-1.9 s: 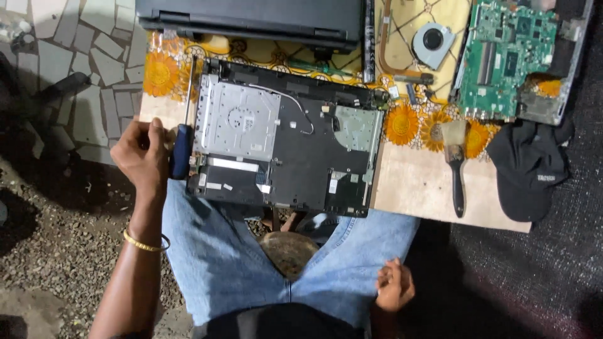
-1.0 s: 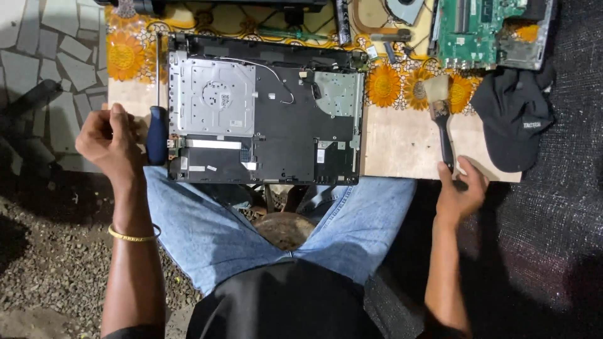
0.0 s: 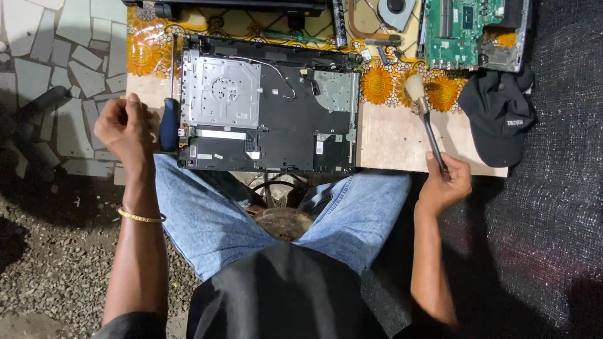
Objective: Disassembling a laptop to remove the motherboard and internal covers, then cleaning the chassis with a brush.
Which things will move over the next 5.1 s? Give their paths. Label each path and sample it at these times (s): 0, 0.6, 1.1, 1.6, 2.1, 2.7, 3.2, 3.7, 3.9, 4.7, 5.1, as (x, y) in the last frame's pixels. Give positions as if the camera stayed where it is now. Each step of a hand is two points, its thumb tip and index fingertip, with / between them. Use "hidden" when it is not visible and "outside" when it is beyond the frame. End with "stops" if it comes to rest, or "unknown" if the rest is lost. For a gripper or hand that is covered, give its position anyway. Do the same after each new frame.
paintbrush with black handle: (427, 120) (411, 129) (409, 132) (404, 133) (401, 133) (411, 131) (445, 144) (453, 168) (444, 165) (236, 143) (239, 154)
small metal bracket: hidden (402, 113) (398, 118) (394, 120) (391, 119) (397, 119) (396, 113) (408, 118) stops
left hand: (130, 96)/(140, 107) (405, 127)/(400, 102) (407, 125)/(400, 110) (401, 125)/(395, 110) (396, 128)/(391, 114) (396, 130)/(391, 113) (399, 118)/(397, 104) (417, 112)/(417, 91) (393, 126)/(391, 122) (225, 170)/(217, 155) (251, 171)/(250, 166)
right hand: (428, 154)/(441, 157) (409, 167)/(422, 168) (409, 169)/(421, 170) (410, 170)/(420, 169) (411, 171)/(421, 170) (419, 169)/(425, 169) (450, 184)/(450, 184) (457, 209)/(454, 205) (449, 204)/(447, 204) (363, 205)/(359, 201) (379, 201)/(381, 200)

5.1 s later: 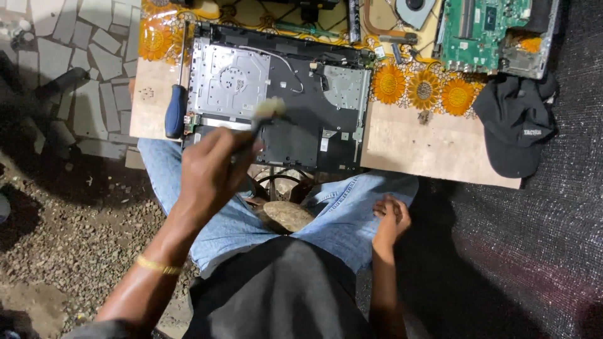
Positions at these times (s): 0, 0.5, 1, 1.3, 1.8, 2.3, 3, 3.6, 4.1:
paintbrush with black handle: (249, 134) (274, 135) (224, 149) (201, 135) (239, 128) (268, 162) (286, 159) (226, 138) (193, 144)
thin black cover sheet: (292, 144) (292, 144) (291, 143) (292, 142) (402, 133) (399, 208) (376, 209) (387, 227) (297, 197)
left hand: (260, 150)/(259, 145) (274, 147)/(271, 141) (197, 154)/(203, 154) (159, 139)/(171, 139) (222, 146)/(229, 135) (258, 175)/(266, 165) (280, 170)/(285, 167) (195, 148)/(212, 145) (150, 158)/(172, 151)
right hand: (387, 197)/(388, 196) (368, 190)/(362, 203) (311, 153)/(321, 153) (314, 153)/(318, 156) (419, 141)/(429, 150) (415, 202)/(421, 198) (393, 203)/(395, 197) (392, 199)/(387, 200) (275, 161)/(277, 154)

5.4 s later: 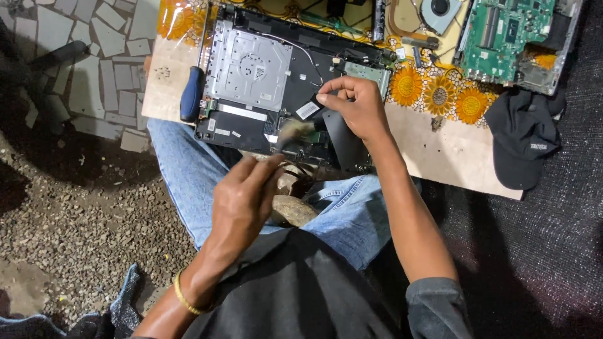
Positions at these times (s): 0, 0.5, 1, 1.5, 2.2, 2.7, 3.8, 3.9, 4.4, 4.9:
paintbrush with black handle: (277, 151) (282, 155) (279, 145) (290, 150) (245, 119) (220, 112) (287, 146) (261, 125) (243, 156) (248, 140)
thin black cover sheet: (347, 139) (349, 134) (347, 123) (340, 112) (354, 152) (327, 174) (338, 119) stops
flat grey ribbon cable: (309, 109) (311, 103) (312, 98) (293, 131) (293, 131) (300, 127) (314, 90) stops
left hand: (281, 173)/(285, 161) (287, 173)/(289, 162) (282, 171)/(289, 159) (281, 165)/(288, 157) (227, 145)/(234, 135) (195, 139)/(201, 128) (279, 169)/(283, 157) (265, 159)/(268, 145) (228, 156)/(235, 157) (245, 137)/(241, 145)
right hand: (322, 98)/(322, 93) (327, 90)/(327, 86) (327, 81)/(326, 77) (320, 75)/(318, 72) (314, 134)/(309, 101) (298, 143)/(302, 139) (323, 80)/(327, 80) stops

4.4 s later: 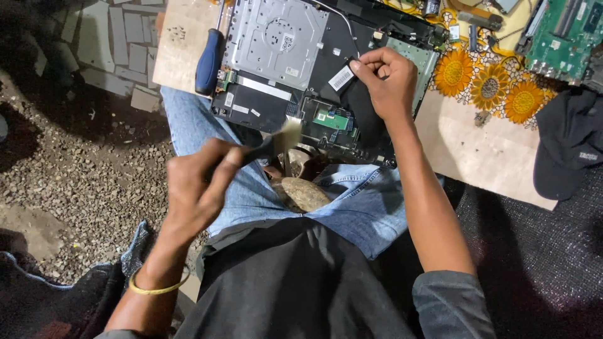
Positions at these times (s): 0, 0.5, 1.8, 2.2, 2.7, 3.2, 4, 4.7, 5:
paintbrush with black handle: (256, 153) (263, 137) (215, 129) (202, 129) (150, 44) (162, 46) (162, 56) (239, 11) (234, 44)
blue-handled screwdriver: (214, 40) (214, 40) (214, 40) (214, 40) (174, 24) (193, 34) (209, 44) hidden hidden
thin black cover sheet: (364, 111) (365, 113) (365, 116) (362, 113) (364, 114) (374, 113) (387, 112) (379, 109) (377, 105)
flat grey ribbon cable: (341, 78) (342, 78) (342, 80) (342, 80) (343, 78) (319, 126) stops
left hand: (239, 153)/(247, 154) (259, 134)/(255, 142) (235, 122)/(229, 136) (228, 119)/(219, 133) (176, 47)/(158, 22) (194, 71)/(170, 34) (199, 71)/(172, 49) (252, 36)/(263, 19) (244, 18)/(261, 50)
right hand: (354, 66)/(358, 65) (355, 64)/(360, 64) (356, 61)/(360, 61) (356, 62)/(361, 61) (356, 62)/(361, 63) (363, 60)/(364, 61) (419, 55)/(407, 73) (403, 68)/(406, 73) (403, 67)/(406, 72)

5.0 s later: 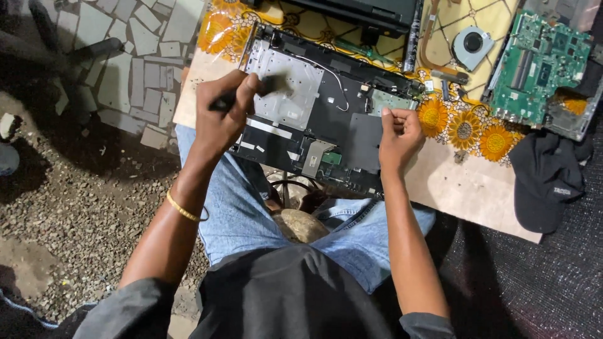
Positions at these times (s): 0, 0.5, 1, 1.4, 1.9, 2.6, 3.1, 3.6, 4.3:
paintbrush with black handle: (245, 92) (266, 91) (256, 51) (312, 64) (332, 75) (276, 52) (315, 59) (340, 62) (318, 47)
thin black cover sheet: (366, 141) (351, 127) stops
left hand: (254, 74)/(267, 96) (282, 79)/(278, 89) (267, 39)/(258, 52) (320, 69)/(312, 71) (327, 91)/(337, 78) (294, 59)/(287, 55) (346, 69)/(334, 73) (360, 69)/(357, 74) (332, 46)/(325, 53)

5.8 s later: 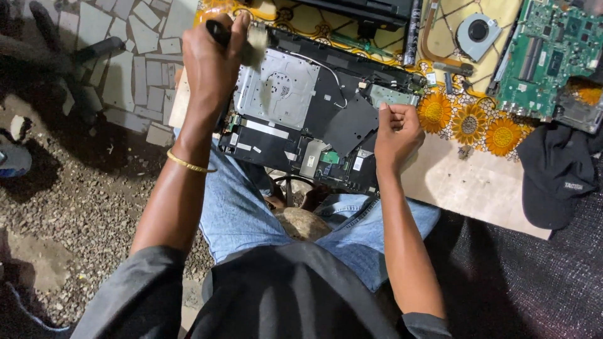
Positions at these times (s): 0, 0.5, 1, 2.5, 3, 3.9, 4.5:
paintbrush with black handle: (236, 40) (222, 56) (176, 58) (292, 83) (302, 106) (316, 236) (230, 197)
blue-handled screwdriver: hidden hidden (204, 80) (335, 66) stops
thin black cover sheet: (351, 124) (350, 125) (350, 126) (348, 127) (358, 148) (391, 155) hidden
left hand: (242, 16)/(239, 44) (239, 35)/(229, 61) (195, 60)/(190, 48) (306, 101)/(310, 88) (312, 115)/(313, 110) (320, 246)/(325, 234) (242, 203)/(242, 191)
right hand: (383, 106)/(386, 116) (384, 106)/(387, 117) (383, 107)/(386, 118) (385, 109)/(386, 114) (387, 118)/(390, 120) (417, 125)/(421, 122) (333, 75)/(332, 54)

